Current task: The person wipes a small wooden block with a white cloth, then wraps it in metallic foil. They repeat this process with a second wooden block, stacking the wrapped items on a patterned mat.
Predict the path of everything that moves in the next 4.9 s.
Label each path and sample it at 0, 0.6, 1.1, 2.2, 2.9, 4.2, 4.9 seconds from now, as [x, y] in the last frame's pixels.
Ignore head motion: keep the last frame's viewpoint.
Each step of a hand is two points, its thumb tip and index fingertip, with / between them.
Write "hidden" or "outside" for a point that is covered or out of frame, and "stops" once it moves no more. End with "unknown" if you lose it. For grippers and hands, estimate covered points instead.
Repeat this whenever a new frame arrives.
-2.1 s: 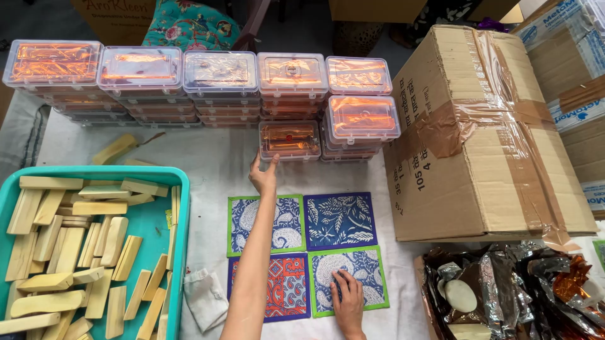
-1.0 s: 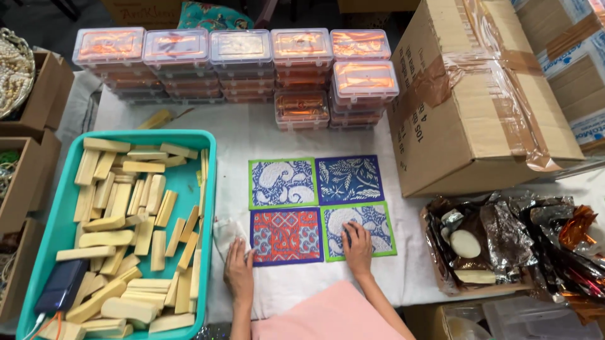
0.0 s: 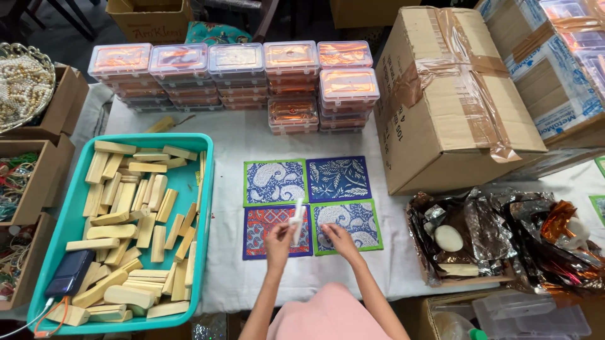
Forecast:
white cloth: [298, 221] [326, 218] [323, 220] [302, 219] [326, 209] [305, 208] [307, 210]
left hand: [293, 227]/[293, 224] [326, 243]/[322, 235] [316, 237]/[315, 234] [320, 239]/[317, 235] [284, 237]/[277, 220] [299, 219]/[298, 222] [305, 230]/[304, 221]
right hand: [324, 226]/[320, 226] [335, 221]/[327, 221] [332, 226]/[323, 222] [321, 224]/[311, 223] [355, 206]/[330, 197] [319, 209]/[323, 197] [317, 210]/[317, 199]

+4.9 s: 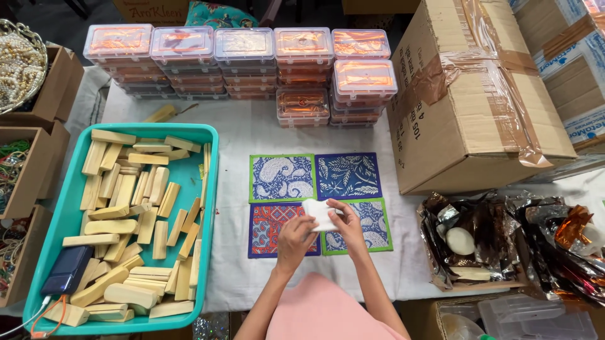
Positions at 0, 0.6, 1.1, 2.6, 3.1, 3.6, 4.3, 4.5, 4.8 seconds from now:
white cloth: [320, 214] [317, 212] [319, 200] [315, 240] [314, 199] [315, 228] [312, 217] [306, 215] [310, 217]
left hand: [317, 234]/[317, 225] [302, 206]/[297, 196] [327, 220]/[322, 217] [319, 242]/[314, 200] [306, 219]/[301, 214] [312, 220]/[307, 209] [297, 207]/[291, 209] [306, 210]/[299, 206] [309, 210]/[296, 196]
right hand: [329, 213]/[329, 201] [336, 205]/[335, 203] [330, 211]/[332, 196] [323, 239]/[321, 231] [331, 210]/[328, 203] [320, 231]/[317, 226] [327, 216]/[330, 206] [315, 227]/[312, 213] [319, 223]/[319, 211]

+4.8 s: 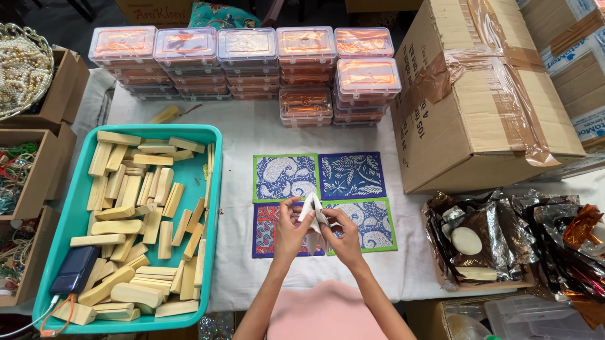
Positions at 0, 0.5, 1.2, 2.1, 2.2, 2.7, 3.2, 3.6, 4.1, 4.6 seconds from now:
white cloth: [313, 219] [319, 227] [331, 229] [353, 224] [354, 223] [352, 224] [355, 226] [352, 226] [356, 225] [339, 223]
pale wooden block: [181, 228] [181, 228] [181, 228] [182, 216] [182, 215] [170, 210] [167, 196] [175, 192] [305, 207] [332, 209]
yellowish grooved wooden block: [174, 200] [174, 200] [174, 200] [174, 200] [174, 200] [174, 200] [174, 200] [183, 187] [311, 202] [308, 212]
left hand: [311, 211]/[299, 197] [309, 212]/[308, 202] [336, 231]/[326, 212] [200, 204]/[187, 196] [185, 215]/[177, 208] [166, 208]/[158, 206] [176, 202]/[160, 195] [188, 201]/[171, 197] [308, 210]/[299, 203] [334, 222]/[330, 206]
right hand: [322, 225]/[321, 212] [325, 222]/[326, 210] [345, 210]/[330, 196] [367, 208]/[352, 192] [369, 208]/[355, 192] [367, 208]/[352, 193] [369, 210]/[355, 198] [368, 210]/[349, 201] [368, 217]/[352, 205] [344, 211]/[342, 201]

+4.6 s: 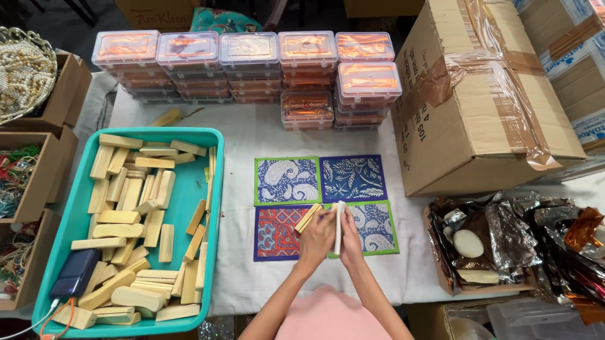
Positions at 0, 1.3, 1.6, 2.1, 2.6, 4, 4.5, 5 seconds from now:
white cloth: [339, 228] [337, 242] [345, 239] [338, 242] [337, 238] [347, 232] stops
pale wooden block: [333, 213] [323, 213] [337, 227] [332, 219] [325, 224] [339, 232] stops
left hand: [334, 227]/[330, 211] [312, 204]/[304, 187] [330, 234]/[326, 219] [334, 241]/[327, 221] [318, 212]/[317, 201] unknown
right hand: [345, 216]/[342, 205] [337, 218]/[326, 217] [354, 214]/[344, 213] [341, 217]/[327, 218] [335, 222]/[326, 223] [354, 216]/[343, 207] stops

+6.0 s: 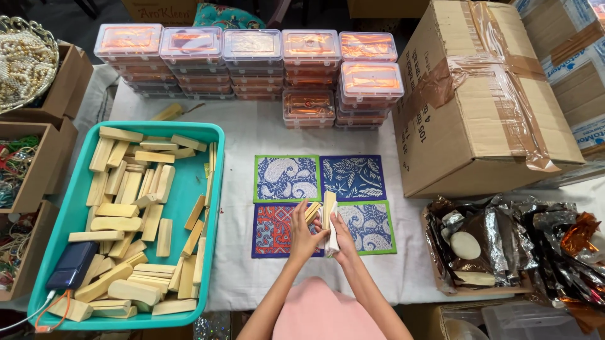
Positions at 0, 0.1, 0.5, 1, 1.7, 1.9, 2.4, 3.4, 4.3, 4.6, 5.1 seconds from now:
white cloth: [332, 236] [334, 237] [343, 224] [348, 224] [336, 234] [335, 227] [349, 208] [337, 225] [343, 223] [329, 229] [352, 220]
pale wooden block: [329, 211] [327, 212] [330, 217] [341, 229] [326, 212] [321, 217] [342, 219] [326, 214] [336, 221] [327, 205] [328, 208]
left hand: [329, 233]/[307, 199] [328, 231]/[309, 198] [329, 219]/[324, 201] [342, 244]/[336, 230] [328, 223]/[309, 195] [318, 211]/[313, 194] [337, 236]/[336, 224] [317, 213]/[313, 193] [333, 240]/[335, 229] [322, 229]/[319, 216] [301, 224]/[294, 209]
right hand: [333, 214]/[325, 210] [332, 214]/[325, 210] [345, 210]/[336, 210] [356, 211]/[338, 211] [337, 215]/[328, 213] [337, 215]/[328, 215] [357, 199]/[340, 198] [338, 210]/[330, 214] [346, 211]/[331, 207] [334, 213]/[328, 209] [353, 214]/[352, 211]

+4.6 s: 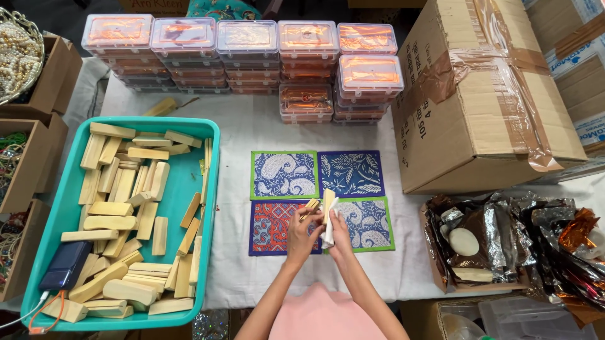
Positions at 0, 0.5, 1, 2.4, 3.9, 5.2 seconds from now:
white cloth: [329, 227] [352, 217] [344, 214] [338, 231] [343, 215] [345, 222]
yellowish grooved wooden block: [309, 207] [305, 214] [327, 206] [337, 210] [339, 220] [341, 221]
left hand: [322, 227]/[319, 214] [301, 222]/[294, 207] [321, 215]/[319, 203] [334, 229]/[331, 220] [339, 242]/[327, 212] [338, 239]/[332, 221]
right hand: [334, 210]/[328, 206] [353, 211]/[353, 208] [357, 209]/[344, 201] [347, 206]/[329, 201] [350, 202]/[342, 198] [349, 207]/[345, 201]

